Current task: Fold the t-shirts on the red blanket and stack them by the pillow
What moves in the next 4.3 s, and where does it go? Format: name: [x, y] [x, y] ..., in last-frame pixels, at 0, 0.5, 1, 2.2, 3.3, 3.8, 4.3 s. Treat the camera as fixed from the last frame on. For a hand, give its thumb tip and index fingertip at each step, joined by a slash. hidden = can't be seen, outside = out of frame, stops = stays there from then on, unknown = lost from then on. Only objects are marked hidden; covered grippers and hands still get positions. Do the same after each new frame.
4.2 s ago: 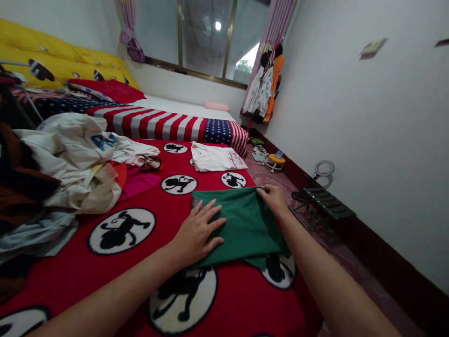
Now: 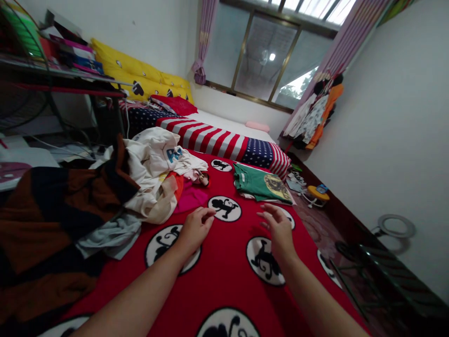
brown and navy striped t-shirt: [56, 225] [56, 225] hidden [172, 253] [230, 253] [267, 247] hidden
right hand: [264, 212]/[265, 207] [222, 255]/[224, 241] [220, 264]/[216, 255] [270, 239]/[268, 230] [259, 249]/[254, 242] [296, 240]/[289, 233] [279, 242]/[290, 224]

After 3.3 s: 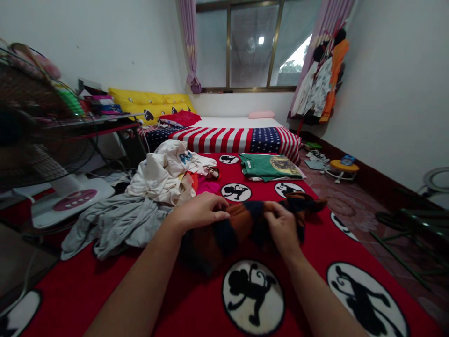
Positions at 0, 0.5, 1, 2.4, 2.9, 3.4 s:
brown and navy striped t-shirt: [246, 225] [278, 216] hidden [241, 205] [250, 205] [245, 226]
left hand: [230, 215]/[231, 211] [243, 232]/[248, 205] unknown
right hand: [265, 212]/[260, 209] [302, 204]/[295, 199] [277, 202]/[288, 188] [262, 220]/[262, 212] [359, 211]/[347, 202] [259, 228]/[255, 199]

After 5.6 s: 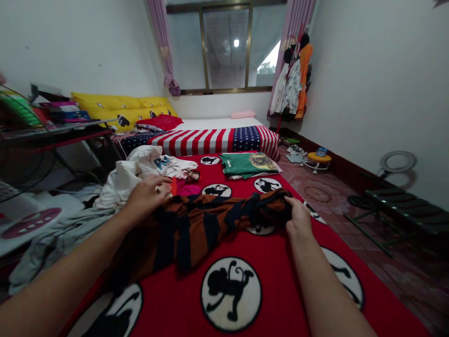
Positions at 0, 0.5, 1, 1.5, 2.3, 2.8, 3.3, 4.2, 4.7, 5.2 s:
brown and navy striped t-shirt: [200, 225] [207, 220] [214, 205] [218, 206] [216, 224] [218, 251] [184, 91] [217, 242] [225, 248] [227, 231]
left hand: [174, 189]/[174, 185] [186, 226]/[189, 227] [209, 164]/[205, 152] [189, 227]/[196, 218] unknown
right hand: [285, 194]/[290, 196] [282, 192]/[290, 190] [282, 197]/[294, 191] [307, 198]/[319, 193] [318, 206]/[325, 199] [347, 275]/[337, 255] [363, 28]/[356, 42] [347, 310]/[331, 296] [347, 276]/[342, 271] [276, 181]/[274, 179]

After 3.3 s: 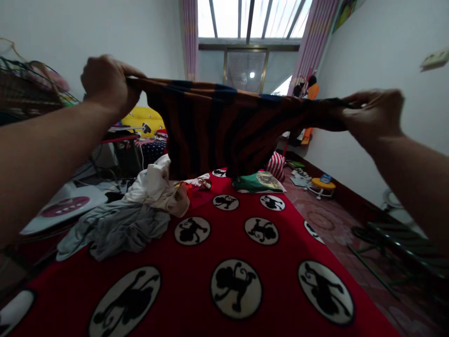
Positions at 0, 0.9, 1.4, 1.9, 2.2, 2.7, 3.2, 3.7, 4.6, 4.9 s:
brown and navy striped t-shirt: [224, 126] [224, 246] [229, 255] [231, 241] [230, 240] [232, 235] [230, 243] [229, 255] stops
left hand: [161, 115]/[162, 106] [87, 309]/[113, 308] unknown
right hand: [345, 102]/[343, 107] [335, 312]/[324, 304] [338, 287]/[335, 285] [280, 199]/[278, 197] [270, 191]/[270, 191] [276, 186]/[274, 187] unknown

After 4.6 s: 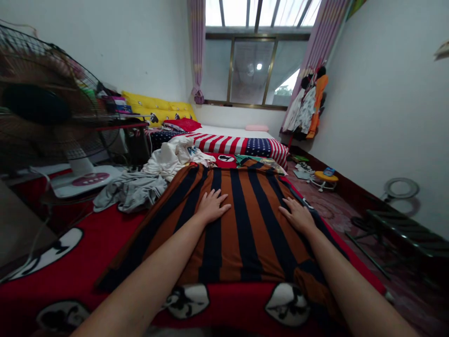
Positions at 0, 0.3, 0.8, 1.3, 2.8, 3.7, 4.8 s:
brown and navy striped t-shirt: [232, 225] [232, 225] [227, 228] [226, 233] [225, 224] stops
left hand: [231, 205]/[227, 195] [223, 199]/[222, 192] [196, 171]/[197, 168] [217, 190]/[217, 184] [207, 173]/[208, 166] [236, 213]/[236, 199] unknown
right hand: [280, 206]/[282, 199] [280, 207]/[283, 199] [280, 207]/[283, 200] [280, 207]/[283, 199] [281, 207]/[282, 201] [285, 204]/[289, 197] [300, 195]/[301, 197]

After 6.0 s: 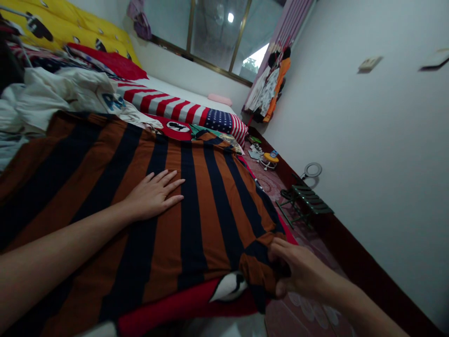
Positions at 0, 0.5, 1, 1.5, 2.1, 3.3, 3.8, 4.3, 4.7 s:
brown and navy striped t-shirt: [154, 211] [153, 205] [143, 196] [140, 191] [144, 198] [142, 196] [169, 179] [168, 179] [165, 175]
right hand: [278, 283]/[275, 265] [270, 233]/[274, 228] [250, 199]/[253, 186] [239, 207]/[232, 206] [229, 199]/[234, 174] [273, 196]/[282, 190] unknown

